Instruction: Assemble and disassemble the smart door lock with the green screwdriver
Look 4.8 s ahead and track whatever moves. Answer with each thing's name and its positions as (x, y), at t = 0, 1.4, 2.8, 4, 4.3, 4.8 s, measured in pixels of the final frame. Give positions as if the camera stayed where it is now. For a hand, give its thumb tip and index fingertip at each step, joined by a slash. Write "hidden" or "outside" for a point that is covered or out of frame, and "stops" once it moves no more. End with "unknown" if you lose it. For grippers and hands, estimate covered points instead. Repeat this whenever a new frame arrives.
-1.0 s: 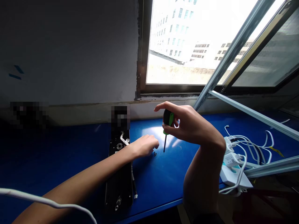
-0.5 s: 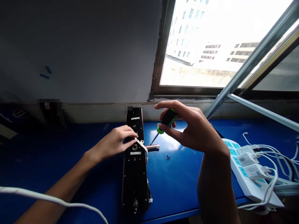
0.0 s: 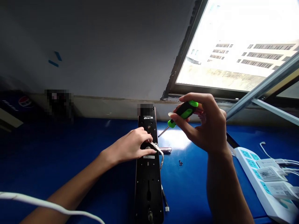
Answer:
green and black screwdriver: (180, 116) (179, 125) (178, 131) (182, 127) stops
smart door lock body: (149, 167) (152, 169) (149, 171) (149, 173) (149, 178) (151, 176)
black perforated back plate: (149, 166) (151, 167) (148, 170) (149, 172) (149, 181) (151, 180)
left hand: (155, 152)/(151, 147) (153, 146)/(152, 130) (154, 150)/(159, 139) (152, 153)/(158, 138) stops
right hand: (172, 119)/(180, 102) (171, 128)/(179, 111) (171, 131)/(170, 119) (173, 129)/(175, 114) (172, 130)/(175, 113) (177, 132)/(177, 109)

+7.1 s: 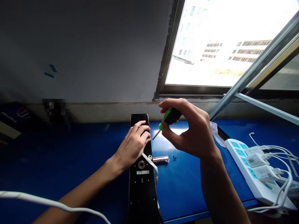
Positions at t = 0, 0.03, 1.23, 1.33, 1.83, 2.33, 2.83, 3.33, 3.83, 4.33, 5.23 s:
green and black screwdriver: (167, 120) (167, 120) (164, 121) (163, 120) (156, 122) (157, 123) (162, 122) (161, 122) (160, 123) (159, 122) (171, 118)
left hand: (148, 138)/(151, 138) (148, 138)/(151, 138) (150, 137)/(152, 136) (149, 137)/(151, 136) (146, 144)/(149, 145) (147, 145)/(146, 146) (147, 144)/(147, 145) (147, 144)/(147, 145) (147, 144)/(147, 145) (147, 143)/(147, 144) (150, 140)/(150, 141)
right hand: (166, 123)/(160, 109) (166, 123)/(160, 109) (166, 123)/(160, 108) (165, 123)/(159, 109) (161, 125)/(153, 112) (161, 125)/(153, 112) (158, 126)/(155, 111) (160, 127)/(156, 106) (160, 124)/(156, 106) (158, 124)/(156, 107) (172, 122)/(170, 103)

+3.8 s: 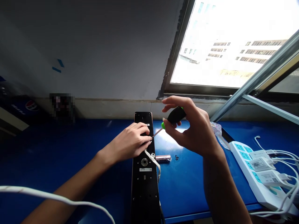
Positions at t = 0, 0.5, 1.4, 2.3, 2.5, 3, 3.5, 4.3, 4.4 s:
green and black screwdriver: (171, 119) (170, 119) (183, 115) (218, 133) (218, 133) (212, 134) (185, 132) (163, 139) (161, 144)
smart door lock body: (145, 167) (145, 167) (145, 167) (145, 171) (145, 171) (145, 171) (145, 172) (143, 159) (142, 158)
black perforated back plate: (145, 169) (145, 169) (145, 169) (144, 174) (144, 174) (144, 174) (145, 175) (143, 159) (142, 159)
left hand: (150, 141)/(151, 142) (150, 141)/(150, 142) (154, 138)/(153, 139) (173, 151)/(176, 157) (171, 152)/(175, 157) (174, 153)/(173, 157) (168, 173)/(160, 167) (152, 151)/(155, 142) (152, 151)/(154, 142)
right hand: (166, 122)/(163, 104) (164, 122)/(164, 105) (179, 121)/(178, 101) (209, 135)/(199, 120) (210, 135)/(199, 120) (204, 135)/(195, 121) (181, 136)/(173, 121) (165, 141)/(164, 138) (163, 147)/(159, 142)

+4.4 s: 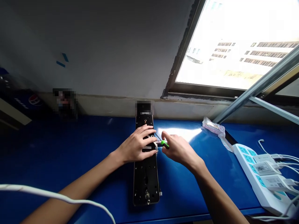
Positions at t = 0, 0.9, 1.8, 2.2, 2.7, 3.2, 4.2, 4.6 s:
green and black screwdriver: (164, 144) (161, 154) stops
smart door lock body: (145, 157) (145, 154) (145, 154) (145, 154) (145, 154) (145, 154) (145, 154) (145, 149)
black perforated back plate: (145, 158) (145, 152) (184, 145) (210, 149) (190, 157) (191, 156) (195, 153) (195, 153)
white wrapped connector cable: (156, 148) (156, 148) (190, 136) (180, 143) (167, 159) (167, 159) (164, 146) (164, 133)
left hand: (156, 151)/(158, 142) (136, 122)/(134, 129) (167, 124)/(169, 127) (179, 133)/(168, 140) (172, 147)/(169, 148) (176, 148)/(175, 147) (155, 129)/(160, 130) (145, 123)/(147, 113)
right hand: (166, 147)/(163, 141) (150, 121)/(151, 118) (191, 116)/(192, 115) (208, 124)/(206, 124) (180, 130)/(178, 126) unknown

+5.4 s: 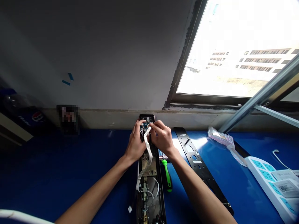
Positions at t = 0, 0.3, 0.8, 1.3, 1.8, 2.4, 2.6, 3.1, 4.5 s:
white wrapped connector cable: (149, 156) (160, 155) (202, 157) (197, 157) (204, 170) stops
square metal cover plate: (149, 166) (149, 166) (149, 166) (149, 166) (149, 166) (150, 167) (170, 155) (182, 160) hidden
left hand: (147, 135)/(146, 121) (153, 136)/(161, 129) (176, 134)/(178, 130) (182, 159)/(181, 162) (147, 143)/(152, 137) (137, 146)/(145, 141) (154, 149)/(160, 145) (179, 162)/(179, 162) (140, 152)/(150, 146)
right hand: (151, 128)/(147, 130) (153, 129)/(154, 132) (194, 154)/(185, 147) (192, 158)/(187, 155) (169, 154)/(165, 150) (151, 162)/(149, 156) (169, 155)/(167, 148) (181, 156)/(179, 153) (149, 160)/(147, 158)

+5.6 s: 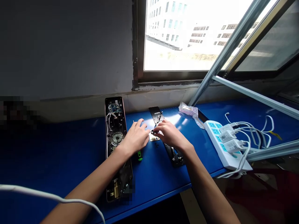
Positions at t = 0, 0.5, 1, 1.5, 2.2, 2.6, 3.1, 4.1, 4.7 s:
green and black screwdriver: (139, 154) (139, 154) (136, 146) (136, 111) (75, 140) (90, 141) (88, 142) (87, 143) (81, 143)
smart door lock body: (117, 148) (117, 148) (117, 154) (119, 154) (118, 150) stops
left hand: (148, 135)/(148, 137) (146, 136)/(147, 136) (112, 139)/(119, 131) (101, 146)/(108, 138) (102, 152)/(110, 149) stops
right hand: (155, 134)/(153, 134) (153, 136)/(153, 133) (134, 146)/(139, 144) (136, 113)/(141, 97) (85, 142)/(80, 127) (79, 143)/(105, 137) (93, 143)/(80, 129) (84, 143)/(81, 127) (92, 138)/(73, 123)

